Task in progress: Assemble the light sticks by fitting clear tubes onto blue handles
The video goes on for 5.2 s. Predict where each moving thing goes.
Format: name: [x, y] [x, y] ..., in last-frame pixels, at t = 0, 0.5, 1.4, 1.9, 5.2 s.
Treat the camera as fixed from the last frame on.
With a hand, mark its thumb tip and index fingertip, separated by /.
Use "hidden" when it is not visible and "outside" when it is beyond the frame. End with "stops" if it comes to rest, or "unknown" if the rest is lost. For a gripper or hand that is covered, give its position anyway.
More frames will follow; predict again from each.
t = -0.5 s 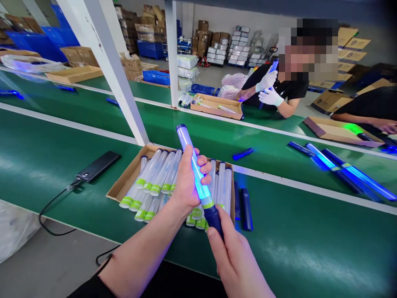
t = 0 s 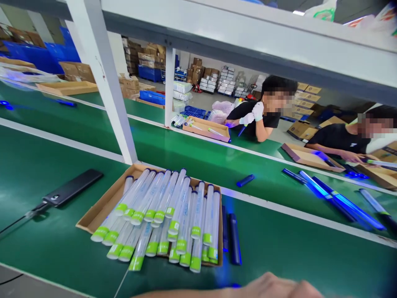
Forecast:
clear tube with green band: [211, 208] [242, 227] [250, 160] [250, 160] hidden
dark blue handle: [239, 277] [270, 278] [262, 181] [262, 181] hidden
clear tube with green band: hidden hidden [209, 195] [195, 189] hidden
dark blue handle: [246, 180] [246, 180] [289, 191] [239, 280] hidden
left hand: outside [273, 234]/[268, 234] [222, 175]/[210, 175] [184, 167]/[191, 169] unknown

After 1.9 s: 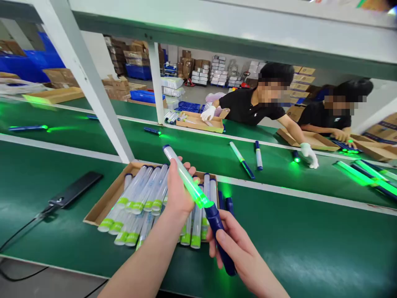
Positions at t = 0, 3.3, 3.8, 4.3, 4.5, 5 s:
clear tube with green band: hidden hidden [191, 173] [190, 191] [194, 185] [188, 182]
dark blue handle: [230, 207] hidden hidden [236, 221] [225, 236] [224, 258]

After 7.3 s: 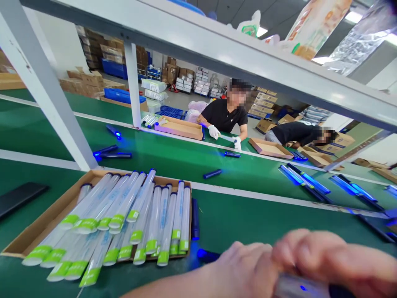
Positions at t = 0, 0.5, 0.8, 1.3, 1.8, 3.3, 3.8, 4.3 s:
clear tube with green band: [298, 287] [251, 240] [202, 157] [229, 163] stops
dark blue handle: [190, 239] [203, 215] [209, 203] [237, 180] stops
clear tube with green band: hidden hidden hidden [143, 201] [163, 186] hidden [187, 196] [193, 156]
dark blue handle: [212, 174] [212, 174] [212, 174] [248, 180] [222, 220] hidden [203, 242] [200, 176]
left hand: outside/[281, 273] [245, 254]/[239, 239] [191, 184]/[182, 169] [146, 189]/[145, 189] [160, 172]/[165, 176] [254, 297]/[242, 286] [176, 200]/[182, 194] unknown

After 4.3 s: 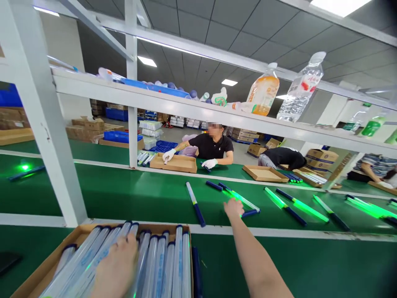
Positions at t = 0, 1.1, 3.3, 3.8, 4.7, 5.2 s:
clear tube with green band: hidden [168, 234] [189, 237] [191, 192] stops
dark blue handle: [248, 214] outside hidden [201, 211] stops
clear tube with green band: hidden hidden hidden [92, 273] [135, 234] [153, 249]
right hand: [219, 200]/[224, 198] outside unknown

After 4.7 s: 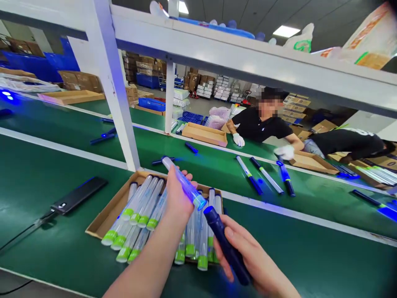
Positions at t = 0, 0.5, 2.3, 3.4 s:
clear tube with green band: [184, 183] [203, 196] [252, 230] [272, 173]
dark blue handle: [227, 245] [244, 288] [269, 277] [295, 191]
dark blue handle: hidden [184, 172] [184, 172] [245, 254]
left hand: [174, 165]/[178, 169] [196, 174]/[201, 175] [261, 232]/[263, 230] [198, 171]/[205, 179]
right hand: [222, 224]/[210, 219] [235, 264]/[219, 244] [253, 272]/[252, 226] [240, 241]/[223, 222]

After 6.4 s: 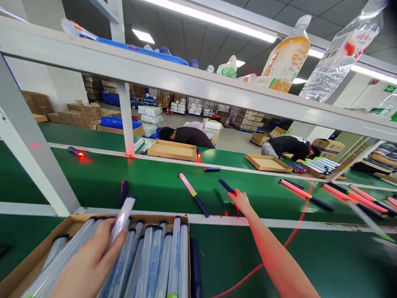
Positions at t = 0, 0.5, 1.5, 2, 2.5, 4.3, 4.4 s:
clear tube with green band: hidden [161, 266] [111, 270] [108, 273] [102, 283] outside [152, 263]
dark blue handle: [228, 188] [236, 293] outside outside outside hidden outside
right hand: [228, 198]/[231, 197] outside/[234, 261] outside outside outside unknown

